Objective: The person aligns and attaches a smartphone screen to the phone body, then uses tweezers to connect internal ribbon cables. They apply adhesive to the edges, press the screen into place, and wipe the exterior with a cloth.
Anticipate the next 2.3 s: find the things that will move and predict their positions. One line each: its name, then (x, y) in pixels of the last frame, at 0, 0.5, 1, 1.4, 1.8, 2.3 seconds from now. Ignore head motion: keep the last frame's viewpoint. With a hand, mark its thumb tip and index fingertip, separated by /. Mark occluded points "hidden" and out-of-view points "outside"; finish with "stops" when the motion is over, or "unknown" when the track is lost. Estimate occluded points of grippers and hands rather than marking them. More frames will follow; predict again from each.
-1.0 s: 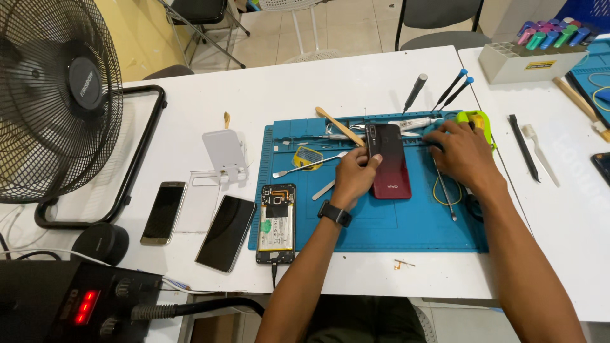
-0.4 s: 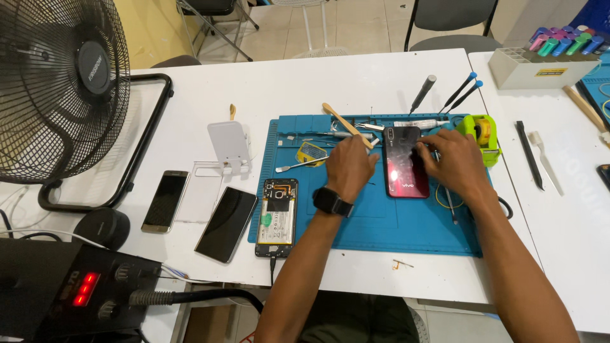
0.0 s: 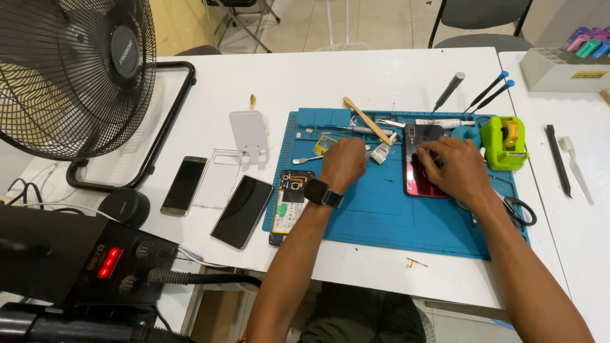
metal double-ended spudger: (322, 156) (347, 143) (335, 117) (299, 112) (303, 111) (312, 114)
yellow and gray pry card: (324, 146) (324, 146) (324, 146) (324, 146) (347, 147) (362, 158)
left hand: (362, 162)/(359, 160) (342, 149)/(343, 145) (338, 121)/(340, 115) (332, 114)/(337, 112) (333, 119)/(336, 119) (358, 113)/(365, 110)
right hand: (422, 151)/(421, 150) (411, 152)/(411, 151) (404, 157)/(402, 155) (404, 157)/(402, 155) (407, 157)/(402, 153) (406, 162)/(401, 158)

